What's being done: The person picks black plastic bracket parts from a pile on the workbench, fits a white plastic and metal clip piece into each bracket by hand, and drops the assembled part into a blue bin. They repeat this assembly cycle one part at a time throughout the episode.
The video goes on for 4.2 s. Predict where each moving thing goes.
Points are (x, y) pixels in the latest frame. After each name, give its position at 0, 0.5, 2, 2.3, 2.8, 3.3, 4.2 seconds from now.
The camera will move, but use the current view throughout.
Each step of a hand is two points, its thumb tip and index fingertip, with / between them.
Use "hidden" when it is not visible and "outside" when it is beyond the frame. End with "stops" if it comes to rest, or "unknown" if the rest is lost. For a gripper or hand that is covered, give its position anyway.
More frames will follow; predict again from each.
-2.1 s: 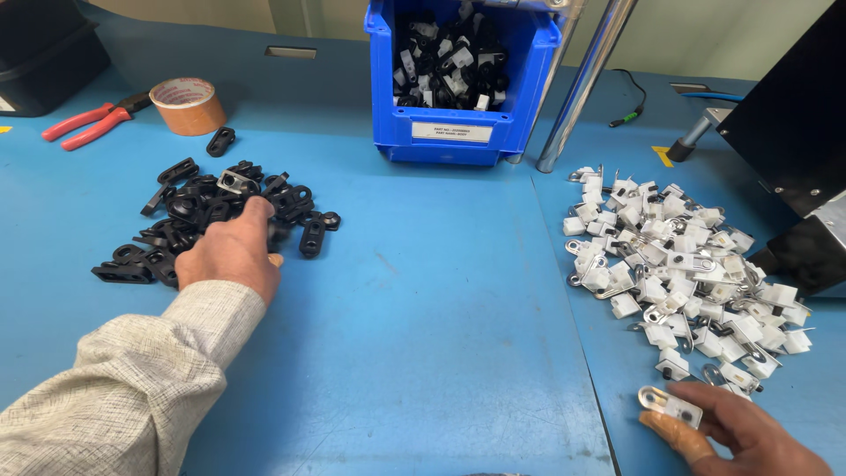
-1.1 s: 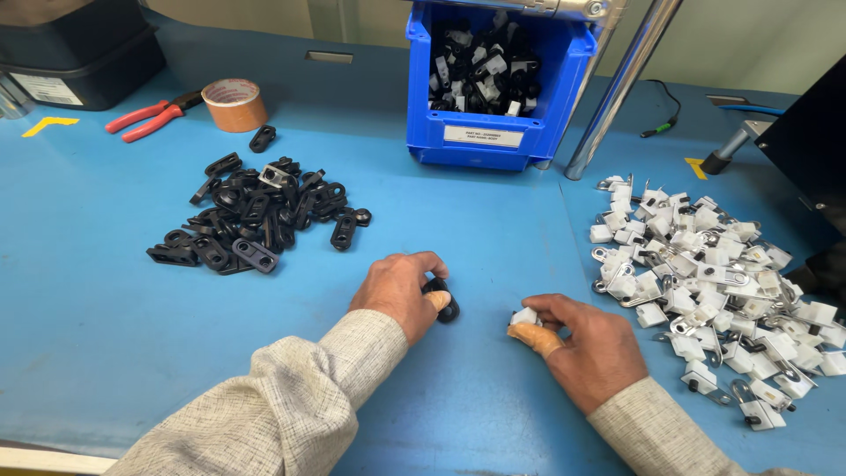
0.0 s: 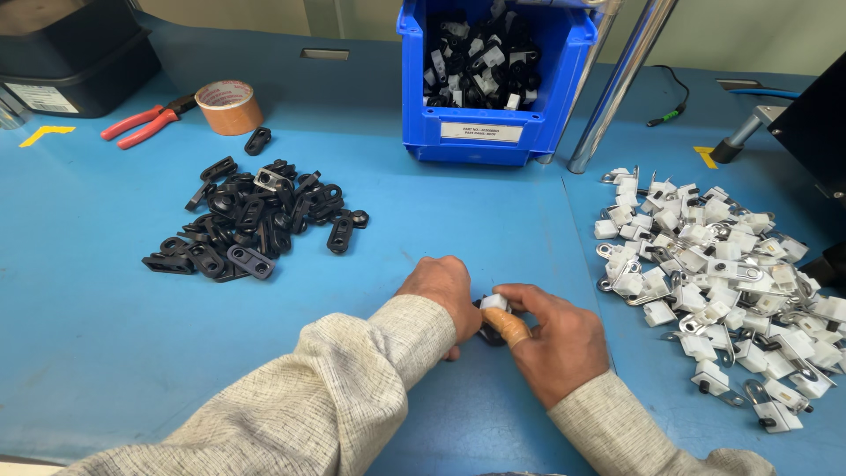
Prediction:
black plastic bracket: (490, 331) (489, 333) (491, 333) (490, 322) (474, 319) (487, 328) (485, 325)
white plastic and metal clip: (494, 304) (489, 313) (494, 304) (500, 303) (476, 314) (485, 323) (497, 319)
left hand: (478, 317)/(457, 321) (468, 297)/(471, 312) (493, 321)/(482, 302) (489, 334)/(486, 299) (486, 331)/(469, 302) (496, 347)/(481, 314) (506, 350)/(490, 304)
right hand: (501, 322)/(502, 290) (513, 326)/(490, 296) (498, 314)/(494, 287) (514, 315)/(506, 297) (504, 307)/(498, 319) (520, 325)/(501, 318) (522, 338)/(506, 330)

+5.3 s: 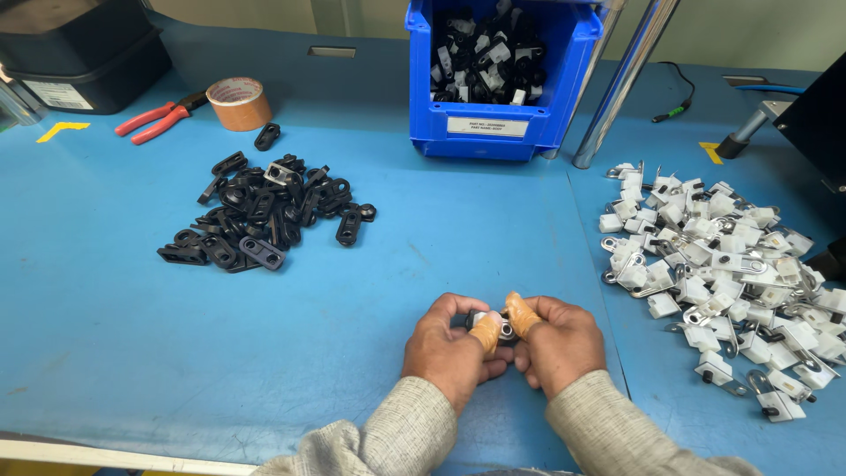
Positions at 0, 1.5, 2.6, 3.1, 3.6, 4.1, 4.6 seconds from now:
black plastic bracket: (492, 328) (488, 312) (488, 296) (496, 316) (488, 305) stops
white plastic and metal clip: (492, 324) (491, 314) (488, 297) (500, 315) (488, 306) stops
left hand: (492, 319)/(488, 312) (494, 310)/(483, 308) (488, 301)/(492, 310) (509, 321)/(492, 328) (486, 306)/(482, 324) (488, 311)/(483, 322) (488, 303)/(484, 318)
right hand: (516, 305)/(508, 320) (526, 305)/(514, 298) (519, 298)/(505, 295) (508, 295)/(505, 299) (511, 348)/(502, 308) (504, 307)/(501, 303) (510, 326)/(504, 299)

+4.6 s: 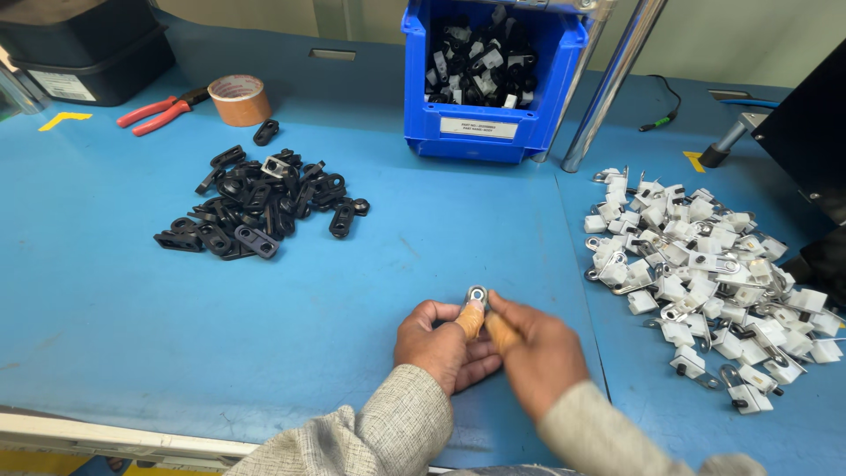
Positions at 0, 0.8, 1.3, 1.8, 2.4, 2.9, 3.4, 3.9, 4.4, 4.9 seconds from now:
black plastic bracket: (341, 219) (341, 219) (341, 219) (341, 219) (447, 326) (458, 325) (463, 327) (465, 326) (466, 326) (479, 323)
white plastic and metal clip: hidden hidden hidden hidden (585, 248) (554, 276) (534, 305) (534, 305) (561, 318) (561, 328)
left hand: (476, 300)/(472, 316) (481, 331)/(477, 312) (457, 335)/(452, 325) (339, 232)/(299, 211) (418, 317)/(431, 303) (442, 325)/(441, 310) (458, 325)/(465, 310) (462, 332)/(466, 314) (467, 330)/(460, 309) (480, 323)/(463, 326)
right hand: (498, 325)/(493, 298) (515, 303)/(505, 302) (528, 136)/(536, 124) (487, 383)/(480, 349) (572, 262)/(586, 238) (546, 287)/(556, 269) (538, 294)/(545, 276) (574, 289)/(572, 277) (547, 335)/(551, 300) (551, 339)/(569, 312)

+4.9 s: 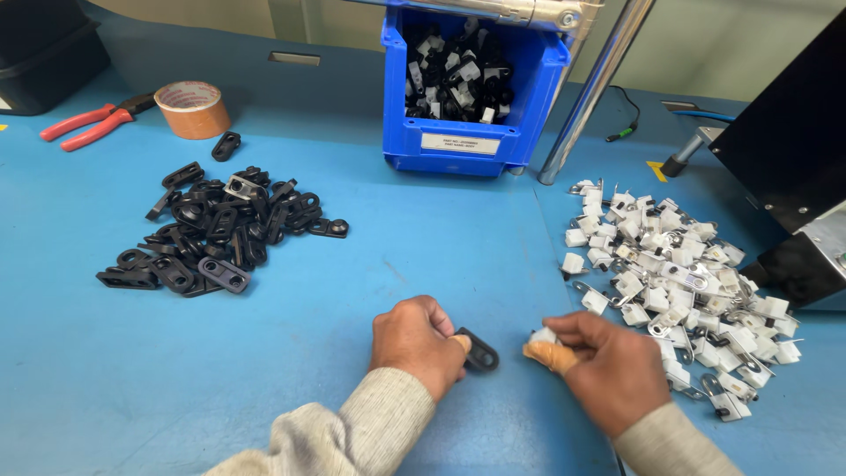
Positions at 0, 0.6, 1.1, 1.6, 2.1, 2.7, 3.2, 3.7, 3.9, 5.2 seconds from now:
black plastic bracket: (476, 352) (492, 351) (491, 348) (491, 342) (492, 336) (491, 357) (499, 361) (500, 357) (491, 354) (497, 363)
white plastic and metal clip: (543, 338) (504, 335) (498, 339) (492, 333) (481, 320) (476, 330) (480, 333) (482, 341) (484, 343) (468, 327)
left hand: (465, 340)/(448, 345) (480, 350)/(470, 360) (472, 335)/(474, 354) (477, 324)/(472, 336) (499, 347)/(461, 366) (458, 352)/(437, 360) (459, 345)/(451, 361) (457, 355)/(457, 372) (450, 350)/(456, 361) (467, 348)/(460, 369)
right hand: (534, 349)/(549, 321) (510, 358)/(514, 314) (516, 361)/(504, 325) (493, 348)/(492, 313) (489, 332)/(478, 310) (480, 344)/(478, 310) (484, 350)/(475, 322) (499, 355)/(484, 321) (500, 354)/(485, 323) (473, 331)/(458, 308)

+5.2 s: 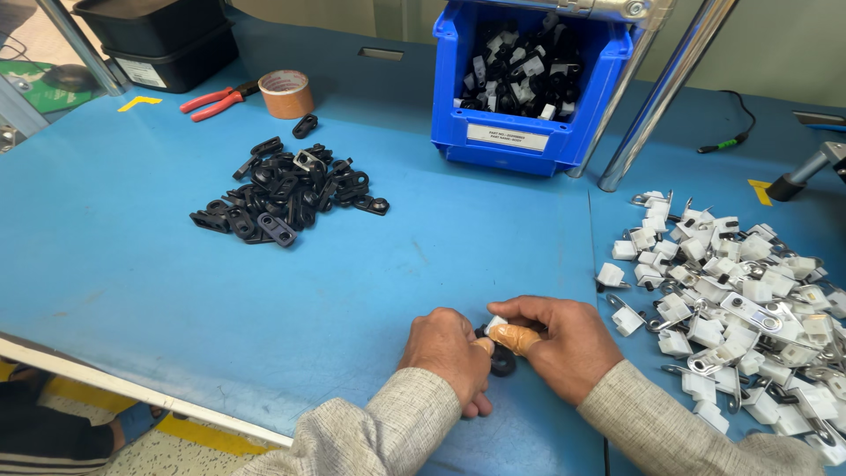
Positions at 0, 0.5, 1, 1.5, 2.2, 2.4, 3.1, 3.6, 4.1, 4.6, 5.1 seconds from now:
black plastic bracket: (498, 357) (488, 342) (482, 329) (467, 327) (469, 329) (480, 324) (480, 331) (488, 333) (510, 337) (507, 321) (503, 293)
white plastic and metal clip: (497, 327) (494, 315) (493, 314) (469, 328) (470, 332) (476, 326) (477, 332) (491, 335) (513, 336) (510, 323) (504, 292)
left hand: (490, 346)/(480, 366) (477, 348)/(461, 327) (480, 348)/(481, 308) (482, 348)/(475, 316) (486, 347)/(472, 314) (488, 341)/(479, 308) (499, 348)/(477, 321) (499, 341)/(492, 327) (501, 344)/(500, 332) (511, 329)/(506, 337) (503, 292)/(503, 308)
right hand: (503, 332)/(493, 307) (493, 326)/(491, 296) (505, 320)/(501, 309) (493, 328)/(490, 332) (509, 359)/(489, 331) (502, 355)/(500, 337) (506, 351)/(497, 340) (516, 320)/(506, 322) (533, 306)/(512, 319) (523, 319)/(513, 324) (524, 310)/(516, 318)

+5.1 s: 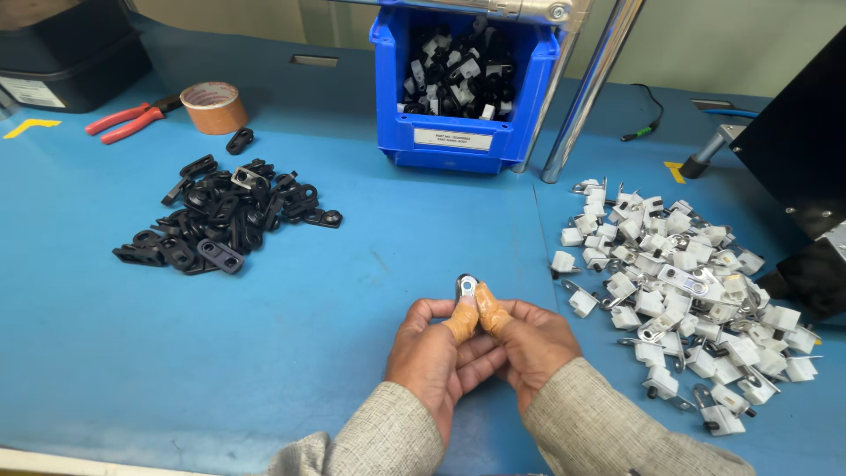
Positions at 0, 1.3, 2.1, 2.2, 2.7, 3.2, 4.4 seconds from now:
black plastic bracket: (465, 291) (461, 317) (454, 306) (455, 307) (470, 302) (452, 293) hidden
white plastic and metal clip: (467, 290) (464, 317) (454, 306) (455, 307) (470, 302) (452, 293) hidden
left hand: (467, 290)/(468, 306) (459, 323)/(455, 328) (446, 307)/(453, 316) (449, 305)/(452, 318) (463, 308)/(460, 317) (446, 302)/(449, 305) (327, 304)/(328, 298)
right hand: (487, 305)/(480, 313) (489, 295)/(484, 310) (479, 349)/(468, 316) (499, 332)/(491, 304) (492, 313)/(488, 318) (489, 327)/(483, 295) (607, 275)/(613, 249)

